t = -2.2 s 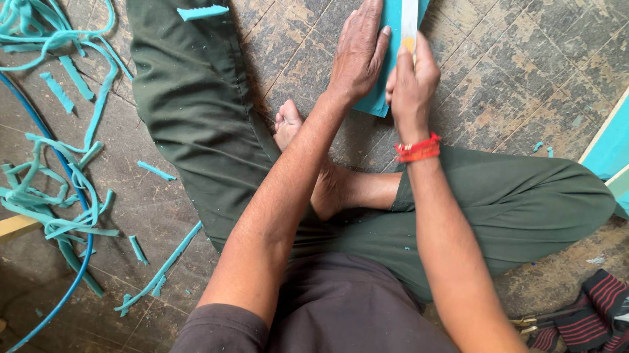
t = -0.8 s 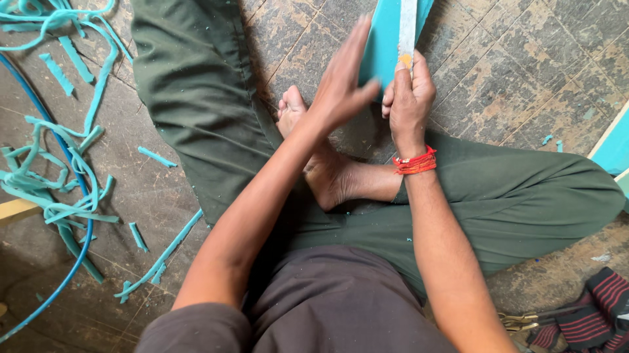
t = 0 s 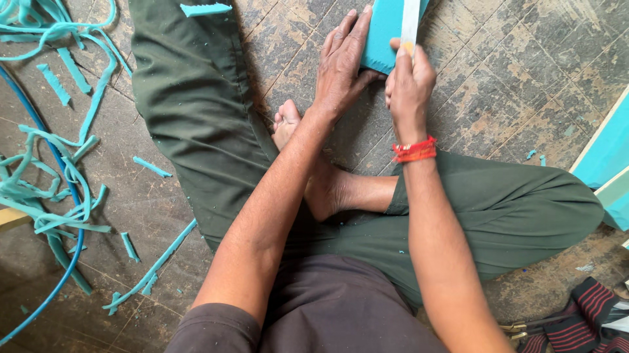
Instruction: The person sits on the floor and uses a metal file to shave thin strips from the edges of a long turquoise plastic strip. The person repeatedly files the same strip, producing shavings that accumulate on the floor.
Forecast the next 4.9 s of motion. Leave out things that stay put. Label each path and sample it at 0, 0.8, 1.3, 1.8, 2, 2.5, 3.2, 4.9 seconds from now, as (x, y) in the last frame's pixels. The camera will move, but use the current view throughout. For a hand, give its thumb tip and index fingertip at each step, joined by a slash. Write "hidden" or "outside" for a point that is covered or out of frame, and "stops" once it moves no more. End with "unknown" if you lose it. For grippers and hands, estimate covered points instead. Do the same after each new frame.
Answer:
long metal file blade with yellow handle: (410, 22) (407, 23) (405, 24) (401, 36) (400, 30) (398, 34) (392, 44) (378, 55)
long turquoise padded strip: (387, 33) (383, 35) (381, 29) (381, 28) (378, 27) (378, 25) (375, 28) (391, 29)
left hand: (380, 78)/(364, 10) (377, 70)/(365, 8) (376, 50)/(369, 6) (378, 50)/(368, 4) (377, 49)/(368, 4) (376, 43)/(366, 9) (374, 42)/(363, 16) (366, 35)/(357, 23)
right hand: (404, 47)/(389, 44) (404, 44)/(388, 41) (402, 41)/(385, 40) (396, 63)/(382, 59) (397, 52)/(382, 49) (393, 61)/(378, 59) (388, 70)/(374, 66) (378, 92)/(364, 89)

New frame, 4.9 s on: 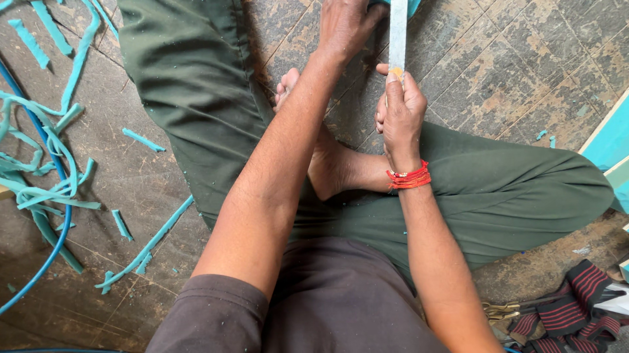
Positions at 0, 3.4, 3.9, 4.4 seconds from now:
long metal file blade with yellow handle: (398, 31) (484, 93) (443, 100) (419, 72)
long turquoise padded strip: (411, 5) outside stops
left hand: (383, 11)/outside outside outside outside
right hand: (394, 72)/(380, 69) (449, 159)/(435, 142) (418, 154)/(405, 138) (382, 130)/(376, 115)

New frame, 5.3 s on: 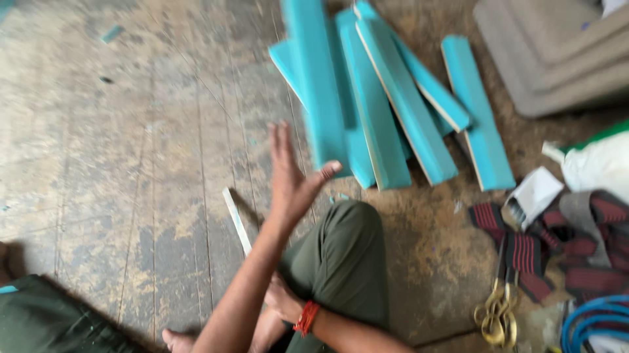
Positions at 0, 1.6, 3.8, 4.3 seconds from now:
long metal file blade with yellow handle: (239, 226) (212, 215) (224, 234) (228, 236)
left hand: (335, 175)/(283, 128) outside unknown
right hand: (251, 278)/(247, 274) (260, 265)/(254, 258) (264, 257)/(260, 257) (267, 259)/(263, 257)

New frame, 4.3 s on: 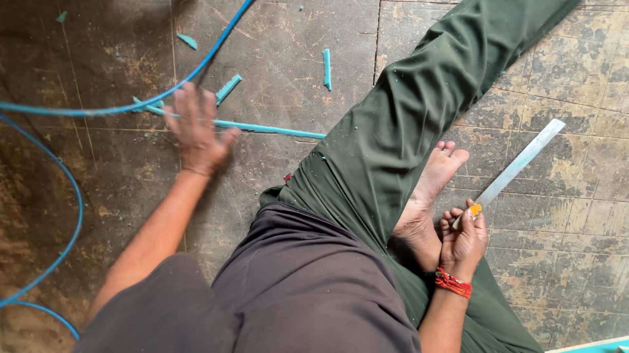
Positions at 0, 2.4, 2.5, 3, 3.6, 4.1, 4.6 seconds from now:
long metal file blade with yellow handle: (513, 169) (503, 158) (505, 157) (499, 169) (498, 166) (495, 159) (469, 156)
short thin turquoise shaving: (327, 69) (327, 69) (327, 69) (391, 35) hidden hidden hidden
right hand: (471, 209)/(470, 200) (460, 200)/(454, 198) (463, 199)/(456, 199) (458, 210)/(451, 207) (459, 203)/(452, 199) (453, 195)/(450, 185) (422, 185)/(416, 176)

